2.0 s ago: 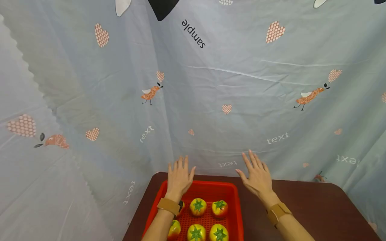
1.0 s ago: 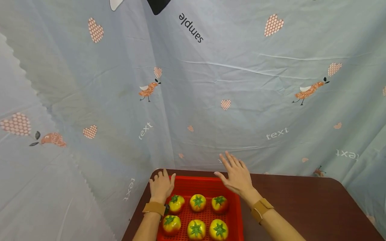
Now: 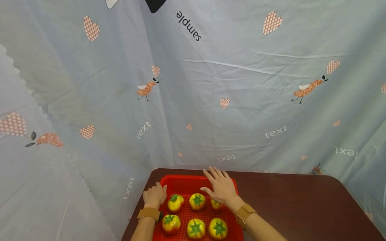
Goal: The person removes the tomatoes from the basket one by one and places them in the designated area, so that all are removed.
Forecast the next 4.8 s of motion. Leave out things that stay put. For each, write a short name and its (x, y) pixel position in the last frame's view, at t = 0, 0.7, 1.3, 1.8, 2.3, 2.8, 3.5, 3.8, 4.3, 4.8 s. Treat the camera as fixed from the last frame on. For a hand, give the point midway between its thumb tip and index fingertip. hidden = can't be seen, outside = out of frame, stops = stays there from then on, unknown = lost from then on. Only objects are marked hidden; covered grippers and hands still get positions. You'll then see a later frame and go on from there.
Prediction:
yellow-red tomato: (197, 202) (197, 202) (197, 202) (197, 202) (195, 202) (196, 201) (193, 189) (194, 182) (198, 176) (214, 167)
right hand: (194, 178) (189, 186) (188, 192) (183, 199) (185, 200) (185, 200) (183, 187) (184, 180) (188, 174) (204, 165)

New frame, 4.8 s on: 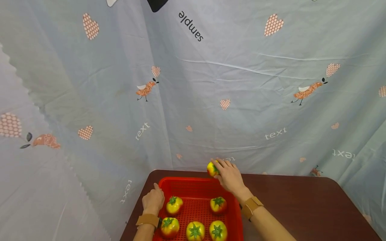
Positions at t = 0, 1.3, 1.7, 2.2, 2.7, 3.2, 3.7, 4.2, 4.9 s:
yellow-red tomato: (214, 169) (251, 185) (251, 190) (253, 195) (254, 198) stops
right hand: (204, 167) (240, 183) (240, 188) (242, 192) (242, 196) (242, 195) (239, 187) (228, 179) (218, 177)

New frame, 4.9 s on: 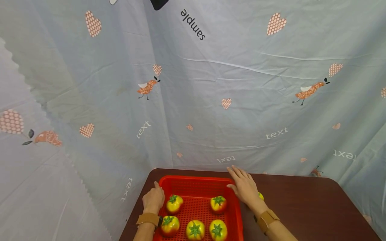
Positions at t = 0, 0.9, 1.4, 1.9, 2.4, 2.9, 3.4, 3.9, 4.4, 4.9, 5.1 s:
right hand: (219, 176) (210, 178) (202, 181) (197, 184) (192, 194) (187, 198) (178, 214) (177, 226) (178, 228) (179, 231) (179, 232)

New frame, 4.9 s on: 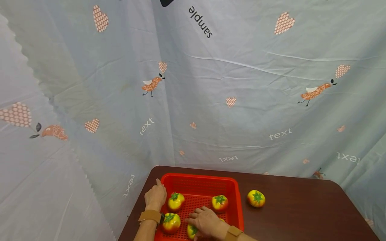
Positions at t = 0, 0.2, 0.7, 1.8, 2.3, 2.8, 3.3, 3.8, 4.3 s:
yellow-green tomato: (195, 230) (195, 230) (196, 230) (195, 216) (198, 212) (200, 206) (204, 201) (209, 195) (214, 191)
right hand: (180, 229) (181, 230) (182, 229) (181, 214) (184, 210) (186, 205) (190, 199) (196, 193) (201, 188)

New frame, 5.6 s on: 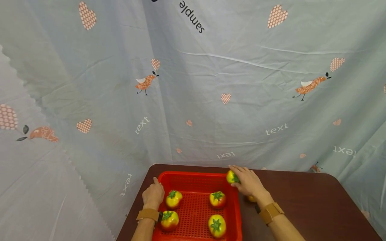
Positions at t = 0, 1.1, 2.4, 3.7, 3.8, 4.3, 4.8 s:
yellow-green tomato: (234, 177) (266, 176) (280, 192) (278, 196) stops
right hand: (221, 174) (254, 172) (268, 188) (265, 192) stops

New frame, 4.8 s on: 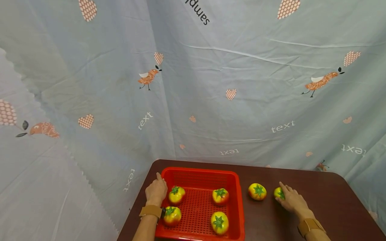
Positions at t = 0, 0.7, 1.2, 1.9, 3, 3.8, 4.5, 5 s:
right hand: (268, 189) (268, 189) (264, 181) (257, 174) (239, 169) (229, 171) (223, 172) (218, 176)

